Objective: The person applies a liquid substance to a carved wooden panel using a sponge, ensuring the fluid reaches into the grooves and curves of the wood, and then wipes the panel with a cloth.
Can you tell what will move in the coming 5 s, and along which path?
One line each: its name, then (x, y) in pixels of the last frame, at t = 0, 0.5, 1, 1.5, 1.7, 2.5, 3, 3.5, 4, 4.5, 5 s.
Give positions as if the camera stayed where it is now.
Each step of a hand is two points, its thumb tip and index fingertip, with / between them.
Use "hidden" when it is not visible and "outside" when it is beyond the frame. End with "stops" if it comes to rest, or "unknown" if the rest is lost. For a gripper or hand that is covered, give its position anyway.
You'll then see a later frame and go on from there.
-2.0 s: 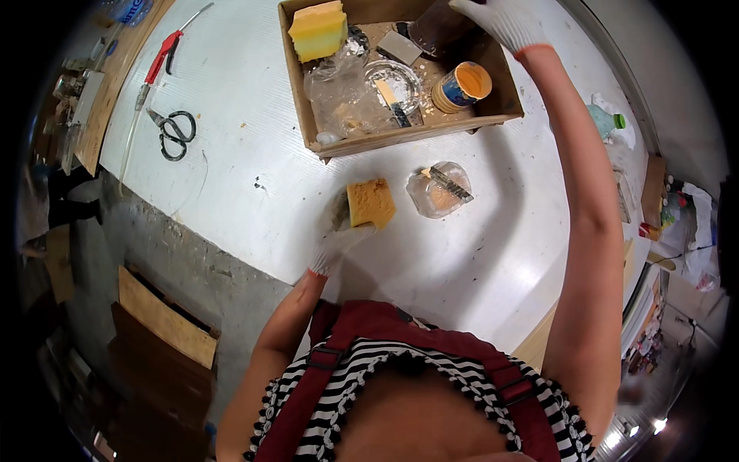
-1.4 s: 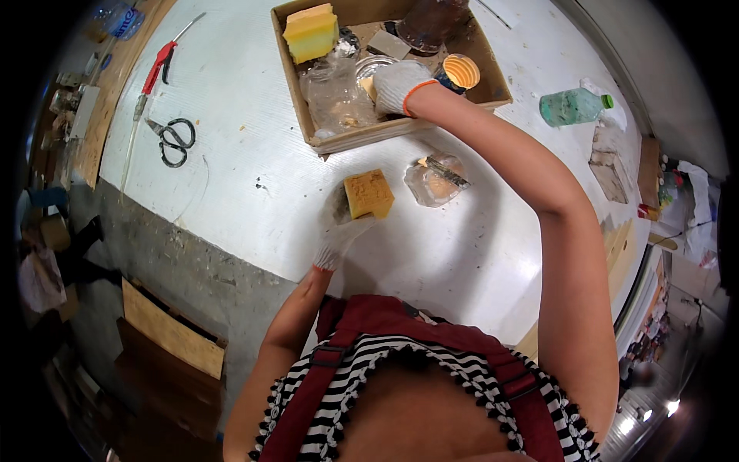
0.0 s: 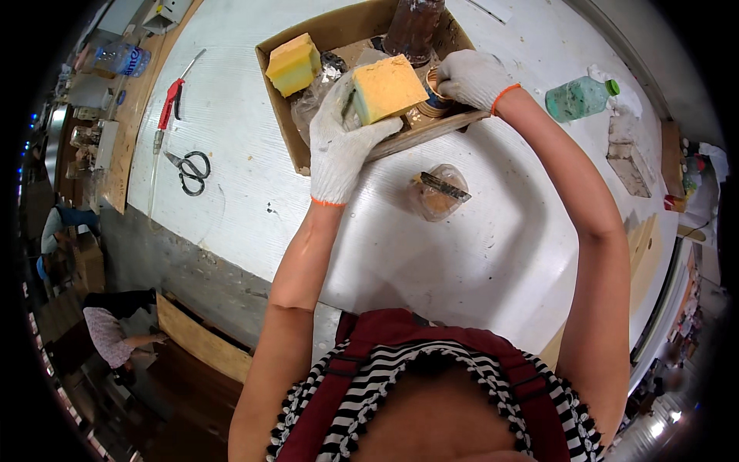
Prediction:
yellow sponge block: (387, 89) (410, 79) (424, 73) (427, 78) (431, 78) (405, 69) (404, 68) (417, 73) (420, 77) stops
paint-coated spatula: (438, 81) (492, 76) (465, 80) (476, 67) (463, 83) (446, 78) (492, 74) (474, 55) (481, 54) (456, 91) (446, 84)
left hand: (399, 120)/(362, 77) (422, 103)/(386, 66) (435, 102)/(396, 64) (435, 110)/(399, 67) (440, 108)/(406, 69) (415, 97)/(376, 58) (419, 98)/(378, 58) (421, 98)/(394, 58) (426, 104)/(405, 64) (428, 106)/(400, 64) (427, 108)/(397, 66)
right hand: (448, 86)/(451, 86) (512, 79)/(507, 81) (487, 83)/(476, 81) (494, 77)/(483, 74) (489, 99)/(485, 81) (451, 83)/(455, 82) (511, 71)/(504, 73) (490, 61)/(480, 62) (499, 66)/(493, 60) (476, 109)/(474, 93) (467, 82)/(458, 84)

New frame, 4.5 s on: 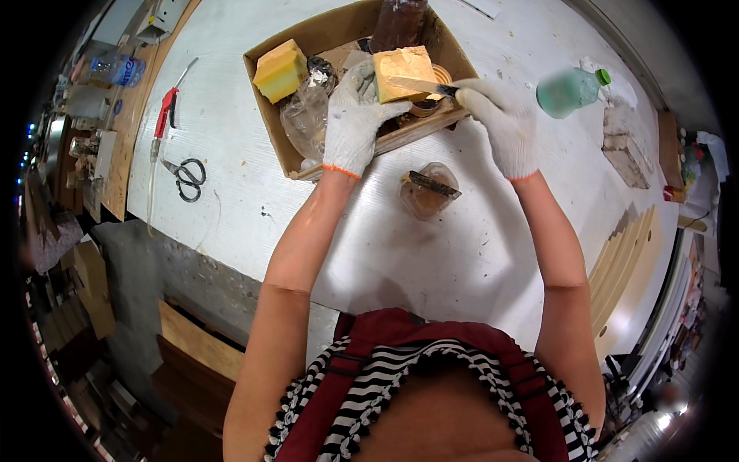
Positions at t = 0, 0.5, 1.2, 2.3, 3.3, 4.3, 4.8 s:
yellow sponge block: (404, 74) (407, 77) (403, 72) (389, 68) (403, 75) (411, 85) (396, 98)
paint-coated spatula: (434, 88) (428, 82) (456, 105) (438, 77) (446, 77) (461, 75) (464, 89)
left hand: (413, 105)/(385, 65) (413, 107)/(383, 67) (412, 99)/(380, 66) (403, 93)/(365, 58) (405, 101)/(386, 63) (409, 113)/(388, 66) (395, 116)/(370, 72)
right hand: (459, 105)/(456, 89) (450, 79)/(443, 82) (469, 131)/(468, 111) (443, 80)/(446, 79) (472, 74)/(461, 75) (482, 75)/(472, 76) (488, 89)/(476, 87)

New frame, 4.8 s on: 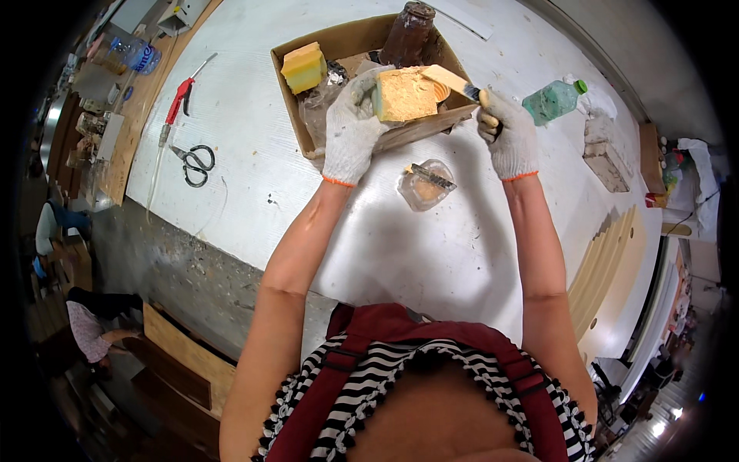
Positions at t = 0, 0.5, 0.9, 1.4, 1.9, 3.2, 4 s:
yellow sponge block: (405, 95) (395, 90) (382, 98) (368, 109) (284, 150) (306, 230) (308, 225)
brown cut-off plastic bottle: (408, 36) (408, 36) (408, 36) (408, 36) (408, 36) (406, 29) (416, 92)
paint-coated spatula: (462, 87) (423, 111) (418, 106) (407, 139) (404, 85) (363, 119) (363, 119)
left hand: (405, 108)/(384, 73) (401, 115)/(369, 75) (388, 126)/(356, 84) (373, 132)/(349, 97) (301, 179)/(265, 142) (313, 255)/(298, 218) (315, 250)/(301, 213)
right hand: (480, 90)/(470, 91) (449, 109)/(442, 114) (444, 98)/(437, 106) (435, 158)/(429, 144) (434, 80)/(429, 87) (412, 2)/outside (432, 87)/(427, 57)

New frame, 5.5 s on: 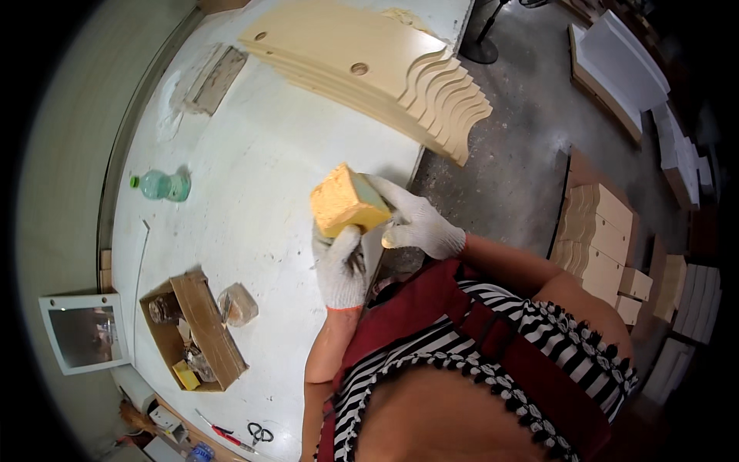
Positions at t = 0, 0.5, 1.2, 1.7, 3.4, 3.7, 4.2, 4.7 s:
yellow sponge block: (348, 201) (494, 137) (510, 128) (505, 119) (505, 118) (500, 121) (489, 128) (480, 138)
left hand: (347, 228)/(338, 200) (508, 163)/(468, 123) (354, 63)/(353, 47) (357, 61)/(358, 46) (362, 59)/(362, 44) stops
right hand: (382, 240)/(362, 180) (508, 151)/(494, 123) (508, 134)/(515, 119) (503, 124)/(509, 108) (500, 121)/(510, 111) (498, 125)/(505, 112) (485, 132)/(495, 121) (478, 145)/(482, 130)

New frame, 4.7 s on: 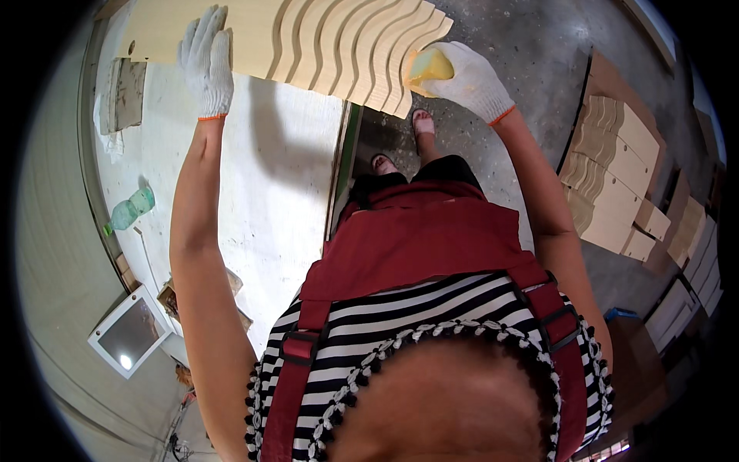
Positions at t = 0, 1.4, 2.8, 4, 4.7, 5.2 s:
yellow sponge block: (428, 69) (424, 128) (422, 141) (436, 48) (477, 32) (447, 32)
right hand: (424, 81)/(432, 56) (424, 141)/(422, 110) (418, 157)/(421, 127) (429, 60)/(444, 36) (469, 33)/(482, 21) (436, 35)/(455, 19)

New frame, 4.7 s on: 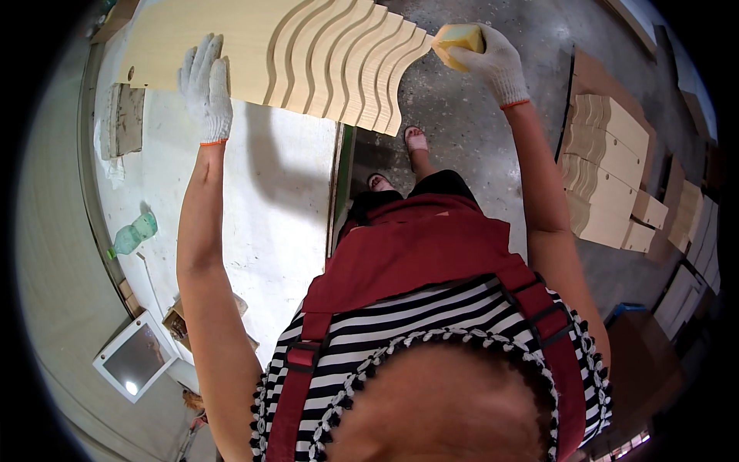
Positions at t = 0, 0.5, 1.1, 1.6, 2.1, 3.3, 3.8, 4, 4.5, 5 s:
yellow sponge block: (458, 45) (430, 48) (402, 82) (396, 139) (410, 88) (426, 32) (396, 62) (390, 77) (392, 127) (386, 72)
right hand: (451, 47)/(462, 34) (420, 52)/(437, 35) (400, 93)/(407, 69) (401, 149)/(402, 123) (406, 103)/(413, 73) (415, 34)/(430, 21) (386, 68)/(401, 49) (384, 87)/(397, 66) (388, 143)/(398, 116) (382, 87)/(393, 62)

